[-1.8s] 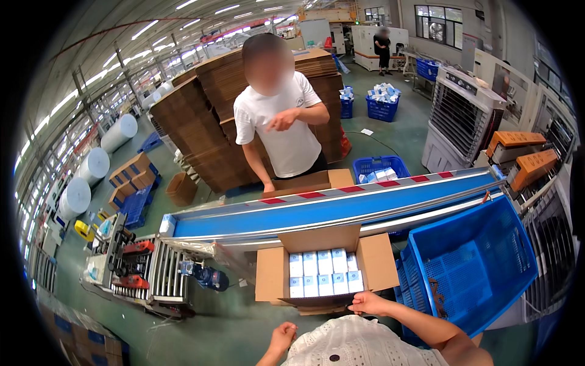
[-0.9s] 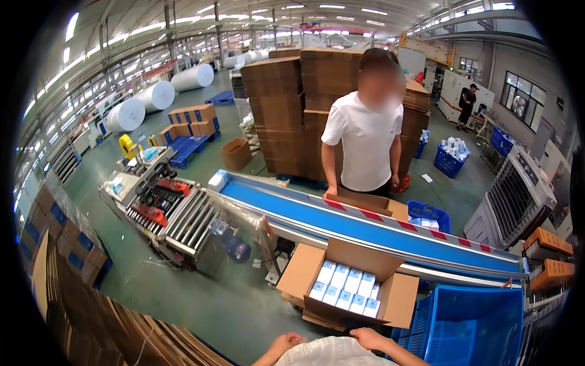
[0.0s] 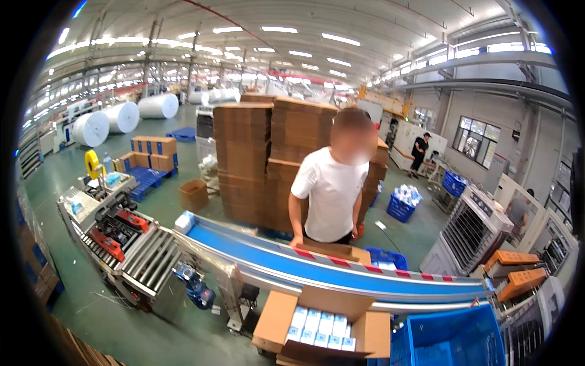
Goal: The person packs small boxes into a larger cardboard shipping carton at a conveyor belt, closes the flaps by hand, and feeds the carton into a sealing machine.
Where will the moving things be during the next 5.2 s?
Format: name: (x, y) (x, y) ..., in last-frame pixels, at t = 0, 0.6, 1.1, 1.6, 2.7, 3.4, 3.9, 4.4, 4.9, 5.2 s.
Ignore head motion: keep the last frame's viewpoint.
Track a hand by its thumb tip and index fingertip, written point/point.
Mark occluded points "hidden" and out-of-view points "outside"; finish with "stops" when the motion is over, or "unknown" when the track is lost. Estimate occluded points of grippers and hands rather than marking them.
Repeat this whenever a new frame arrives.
brown cardboard shipping carton: (322, 328) (322, 328) (325, 323) (306, 333) (318, 325) (314, 330) (325, 328) stops
left hand: outside outside (295, 342)/(294, 341) (281, 247)/(279, 237) (308, 350)/(310, 342) (310, 353)/(308, 347) (318, 353)/(314, 348) (309, 351)/(310, 348) stops
right hand: outside (339, 365)/outside (367, 327)/(370, 331) (344, 340)/(346, 340) (347, 341)/(350, 340) (345, 343)/(347, 342) (353, 343)/(355, 342) (349, 341)/(351, 340) stops

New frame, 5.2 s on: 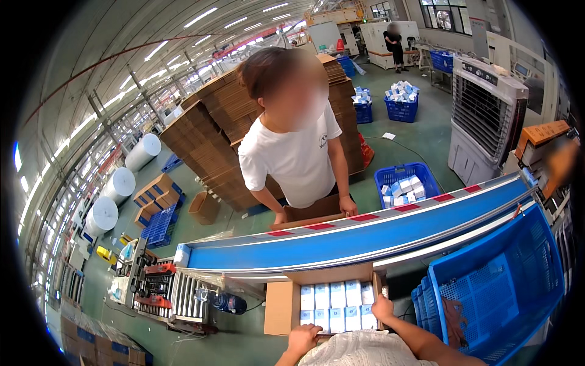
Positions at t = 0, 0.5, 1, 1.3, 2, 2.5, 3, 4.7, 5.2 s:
brown cardboard shipping carton: (333, 303) (334, 303) (335, 305) (334, 303) (333, 303) (334, 303) (335, 307) (341, 304) (341, 313)
left hand: (319, 336)/(321, 331) (312, 316)/(299, 289) (300, 322)/(293, 314) (308, 318)/(310, 315) (308, 322)/(310, 319) (307, 319)/(309, 316) (308, 326)/(310, 324) (181, 293)/(176, 271) outside/(309, 365)
right hand: (375, 303)/(378, 301) (375, 303)/(379, 300) (373, 305)/(377, 302) (374, 303)/(379, 300) (375, 302)/(378, 300) (376, 303)/(380, 300) (377, 305)/(380, 303) (386, 302)/(388, 300) (391, 301)/(395, 298)

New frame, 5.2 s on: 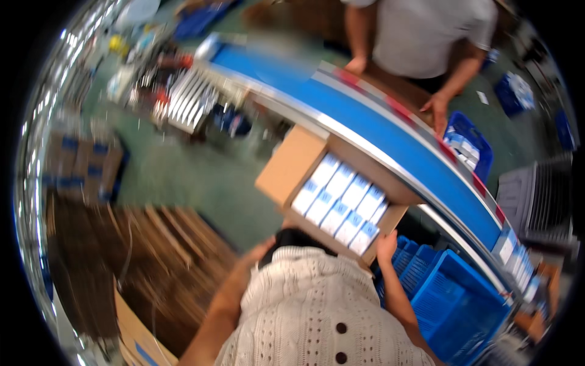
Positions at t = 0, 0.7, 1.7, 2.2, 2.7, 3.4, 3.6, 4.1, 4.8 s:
brown cardboard shipping carton: (338, 201) (349, 193) (346, 200) (383, 253) stops
single blue and white pack: (505, 245) (505, 245) (505, 245) (464, 192) (461, 181) (392, 222) (383, 216) (390, 223) (429, 254)
left hand: (272, 243)/(273, 235) (237, 172)/(241, 168) (314, 169)/(318, 175) (312, 174)/(316, 175) (366, 200)/(366, 205) (354, 224)/(355, 222) (349, 222)/(350, 221) (359, 228)/(362, 227) (400, 261)/(407, 260)
right hand: (386, 232)/(391, 232) (389, 234)/(395, 234) (432, 255)/(432, 263) (475, 215)/(478, 206) (461, 198)/(466, 199) (384, 230)/(389, 234) (375, 227)/(378, 224) (381, 230)/(383, 230) (424, 264)/(422, 264)

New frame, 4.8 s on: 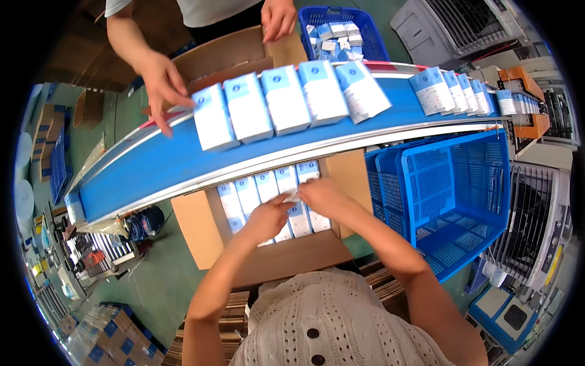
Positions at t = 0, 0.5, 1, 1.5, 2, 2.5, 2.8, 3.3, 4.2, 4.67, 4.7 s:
single blue and white pack: (308, 175) (311, 187) stops
row of five blue and white packs: (285, 101) (239, 113) (243, 113) (234, 141) (279, 245) stops
row of five blue and white packs: hidden hidden (522, 122) (522, 122) (522, 122) (522, 121) (511, 108) (485, 102) (435, 91) (379, 90) (378, 90)
left hand: (278, 214)/(287, 205) (149, 155)/(158, 147) (152, 129)/(168, 132) (167, 184)/(134, 162) (227, 237)/(224, 231) (182, 163)/(170, 153) (268, 131)/(258, 110) (267, 124)/(259, 107) (251, 111)/(242, 107) (225, 117)/(218, 111) (221, 118)/(215, 112)
right hand: (309, 190)/(311, 189) (304, 90)/(318, 84) (281, 89)/(306, 75) (313, 122)/(347, 91) (382, 186)/(389, 188) (423, 104)/(429, 96) (442, 99)/(444, 92) (494, 90)/(491, 88) (434, 79)/(443, 79) (391, 98)/(388, 88) (391, 94)/(387, 84)

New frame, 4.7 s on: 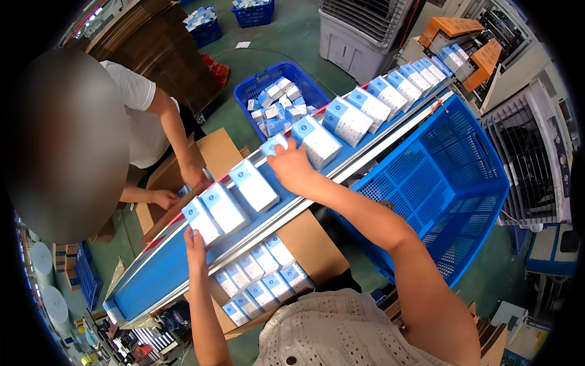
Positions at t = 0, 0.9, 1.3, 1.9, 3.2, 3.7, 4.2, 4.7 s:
brown cardboard shipping carton: (263, 276) (263, 276) (263, 276) (263, 276) (268, 279) (263, 272) (274, 282) (278, 290)
row of five blue and white packs: (254, 186) (237, 198) (204, 234) (235, 289) (223, 291) (223, 291) hidden hidden
left hand: (195, 232)/(192, 227) (195, 216)/(193, 220) (190, 237)/(174, 238) (229, 295)/(208, 287) (199, 317)/(209, 314) (236, 296)/(220, 289) (235, 306)/(224, 302) (220, 313)/(217, 312)
right hand: (283, 168)/(278, 161) (271, 161)/(286, 145) (240, 200)/(254, 176) (286, 267)/(297, 255) (334, 220)/(342, 222) (273, 217)/(286, 222) (297, 259)/(304, 258) (308, 230)/(308, 236)

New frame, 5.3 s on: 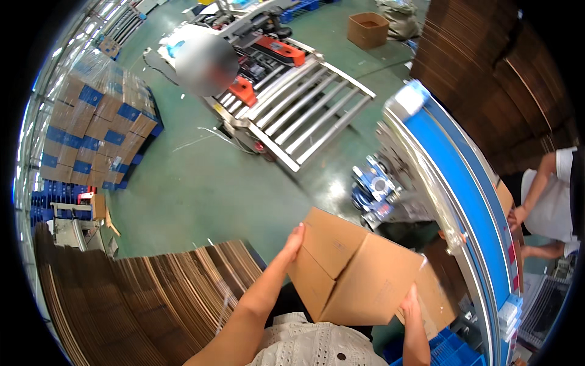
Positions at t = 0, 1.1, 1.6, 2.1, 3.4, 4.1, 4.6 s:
brown cardboard shipping carton: (352, 272) (289, 86) (271, 69) (260, 58) hidden hidden hidden
left hand: (303, 223)/(307, 228) (292, 85)/(282, 73) (278, 84)/(278, 72) (276, 174)/(276, 177) (357, 291)/(358, 286) outside outside
right hand: (408, 275)/(396, 274) (312, 101)/(321, 108) (281, 89)/(288, 96) (322, 302)/(327, 303) outside outside unknown

